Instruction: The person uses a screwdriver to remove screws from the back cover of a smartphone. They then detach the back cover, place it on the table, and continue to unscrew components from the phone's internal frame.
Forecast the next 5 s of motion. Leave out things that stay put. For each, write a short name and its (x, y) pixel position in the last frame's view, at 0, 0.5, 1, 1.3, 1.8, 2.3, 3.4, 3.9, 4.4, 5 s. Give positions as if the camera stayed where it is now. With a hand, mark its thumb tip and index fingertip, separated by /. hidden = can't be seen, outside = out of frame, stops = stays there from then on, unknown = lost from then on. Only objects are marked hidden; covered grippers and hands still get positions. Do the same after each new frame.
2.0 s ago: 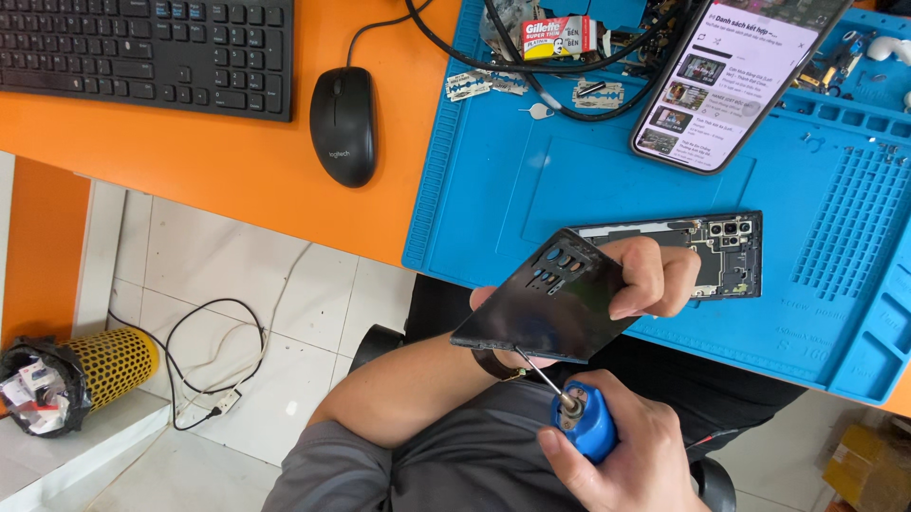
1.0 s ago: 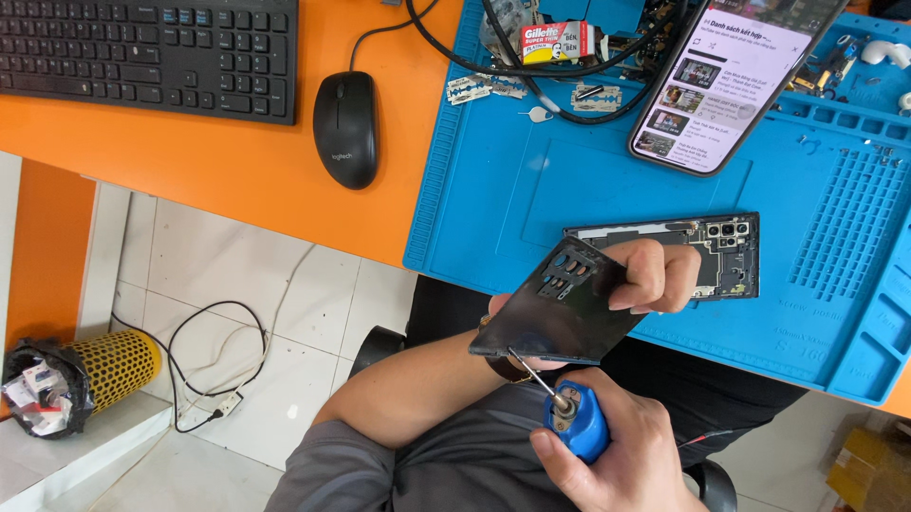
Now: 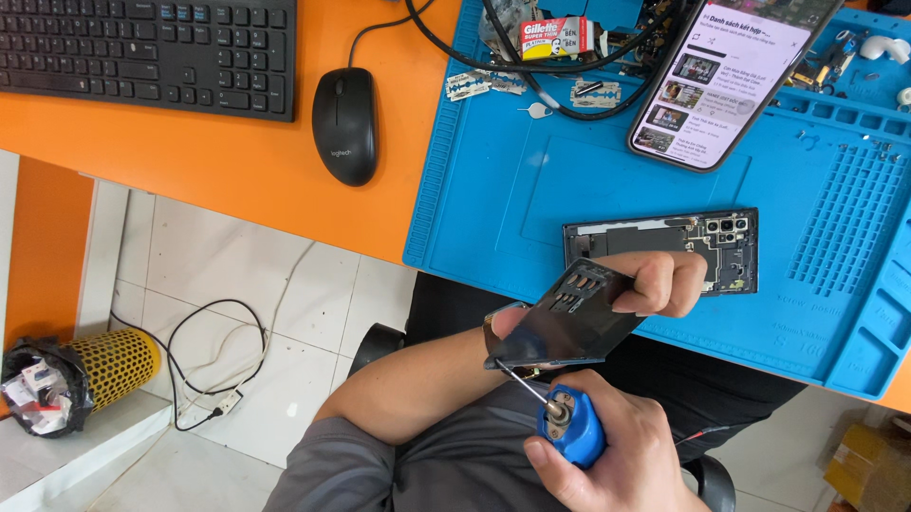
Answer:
black phone back cover: (567, 319) (569, 323) (627, 286) (659, 350) (720, 327) (726, 294) (736, 336) (731, 329) (727, 341) (744, 343)
blue electric screwdriver tool: (571, 424) (567, 438) (876, 476) outside outside (756, 433) (705, 415) (730, 422) (740, 430) (725, 429)
left hand: (490, 325)/(637, 318) (502, 327)/(636, 317) (595, 339)/(666, 323) (672, 350)/(733, 379) (540, 263)/(665, 298) (620, 292)/(663, 267) (636, 327)/(687, 306) (633, 315)/(678, 296) (640, 327)/(687, 312) (649, 327)/(696, 309)
right hand: (532, 447)/(549, 397) (522, 463)/(542, 405) (777, 458)/(801, 443) (835, 393)/(877, 394) (827, 350)/(910, 369) (693, 435)/(755, 409) (658, 417)/(715, 389) (679, 424)/(737, 408) (690, 433)/(751, 415) (672, 438)/(733, 406)

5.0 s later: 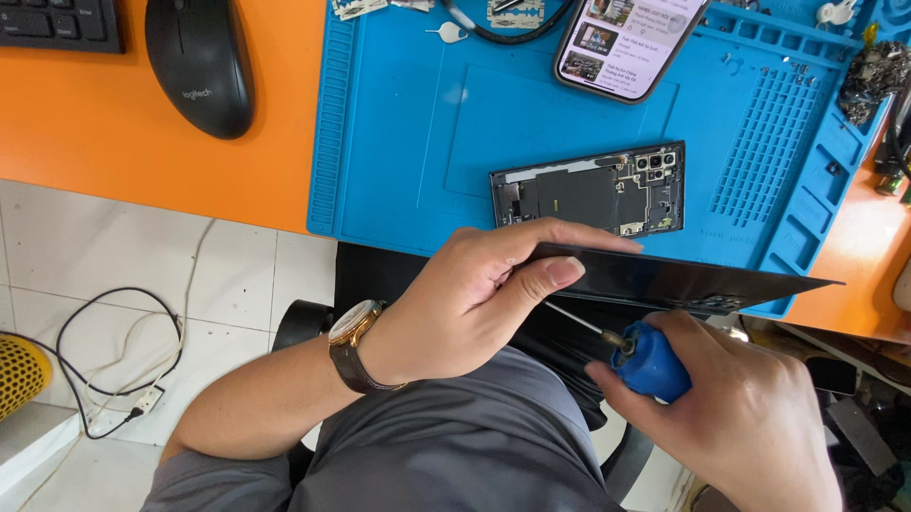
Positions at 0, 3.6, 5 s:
blue electric screwdriver tool: (651, 363) outside (778, 407)
left hand: (575, 276)/(622, 250) (490, 245)/(483, 193) outside
right hand: (604, 378)/(657, 339) (906, 253)/outside (678, 379)/(726, 333)

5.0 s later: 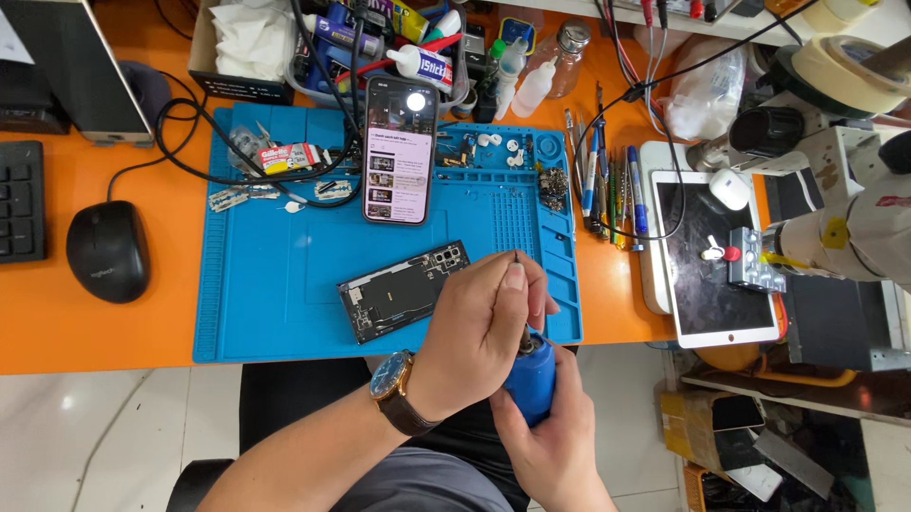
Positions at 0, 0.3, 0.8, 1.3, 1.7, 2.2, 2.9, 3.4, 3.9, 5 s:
blue electric screwdriver tool: (530, 377) (528, 382) (499, 375) (493, 399) (501, 388) (506, 414) (510, 438) (499, 444) (514, 417) (484, 393)
left hand: (521, 275)/(534, 322) (515, 302)/(551, 332) (468, 281)/(496, 322) (485, 294)/(529, 338) (488, 287)/(500, 335) (495, 294)/(507, 342) (495, 334)/(510, 404) (491, 347)/(532, 353) (482, 337)/(517, 388) (480, 414)/(482, 364)
right hand: (497, 395)/(529, 355) (492, 396)/(535, 350) (469, 389)/(527, 347) (525, 423)/(492, 342) (507, 394)/(492, 331) (522, 417)/(477, 373) (524, 472)/(482, 384) (479, 430)/(472, 391) (509, 455)/(486, 369) (488, 428)/(514, 357)

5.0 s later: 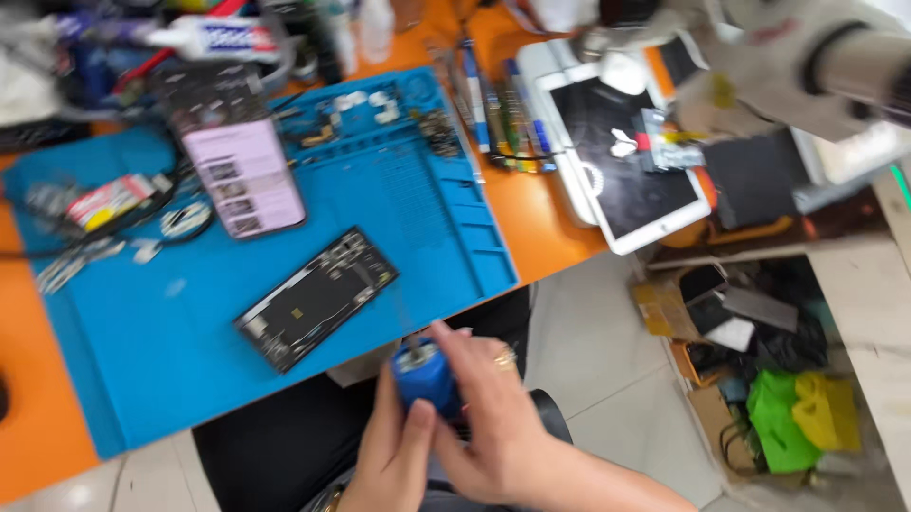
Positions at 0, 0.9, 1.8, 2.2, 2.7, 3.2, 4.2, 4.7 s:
blue electric screwdriver tool: (424, 378) (348, 429) (318, 481) (343, 494) (325, 467) (322, 441) (462, 395) (455, 391)
small metal blade piece: hidden hidden (130, 264) (218, 254) (331, 241) (447, 228) (463, 278) (470, 300)
left hand: (426, 401)/(423, 343) (322, 466)/(382, 399) outside/(350, 440) outside/(378, 450) (295, 509)/(364, 436) (291, 448)/(369, 417) (459, 404)/(492, 371) (449, 377)/(479, 383)
right hand: (433, 418)/(441, 334) (320, 396)/(307, 396) (94, 290)/(105, 278) (85, 173)/(112, 168) outside (429, 248)/(433, 246) (504, 264)/(485, 250) (475, 302)/(475, 298)

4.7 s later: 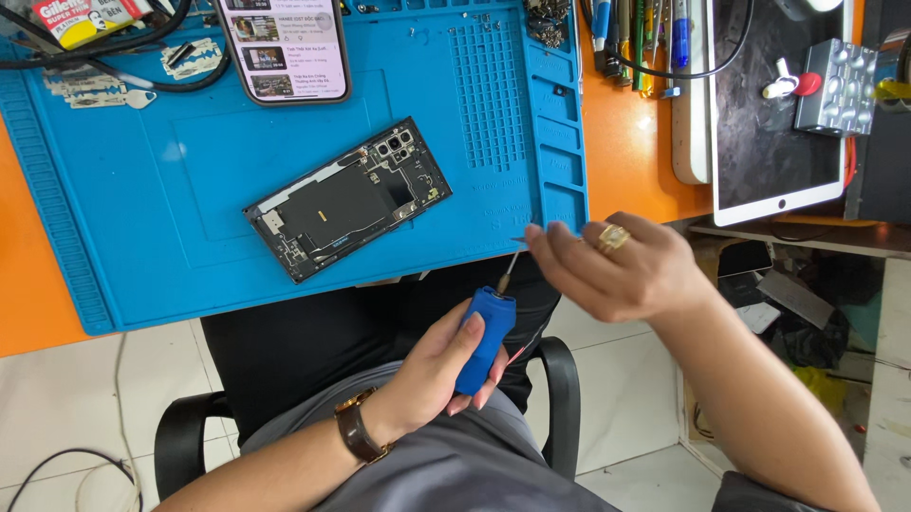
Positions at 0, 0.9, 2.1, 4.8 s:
blue electric screwdriver tool: (483, 338) (478, 359) (457, 380) hidden
small metal blade piece: (520, 239) (564, 161) stops
left hand: (480, 324)/(509, 332) (473, 339)/(515, 344) (470, 374)/(491, 379) unknown
right hand: (530, 245)/(533, 241) (557, 224)/(569, 224) (588, 317)/(605, 341) outside

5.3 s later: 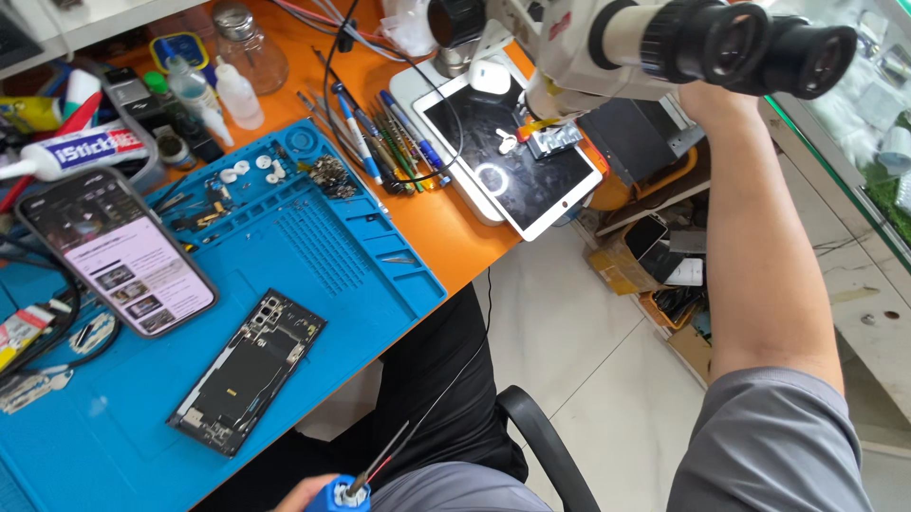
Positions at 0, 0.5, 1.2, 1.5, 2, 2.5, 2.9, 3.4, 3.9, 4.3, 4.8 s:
blue electric screwdriver tool: (339, 499) (279, 452) (374, 366) (403, 363) (386, 365) (353, 347) (350, 340) (346, 331) (345, 327) (345, 328) (351, 331)
left hand: (354, 510)/(364, 494) (273, 484)/(305, 425) (252, 425)/(219, 399) (253, 423)/(232, 385) (258, 427)/(231, 383) (238, 421)/(225, 382) stops
right hand: (678, 43)/(686, 5) (659, 180)/(671, 196) (358, 382)/(379, 357) (385, 377)/(413, 349) (366, 375)/(406, 379) (330, 358)/(370, 359) (326, 352)/(368, 354) (324, 340)/(363, 340) stops

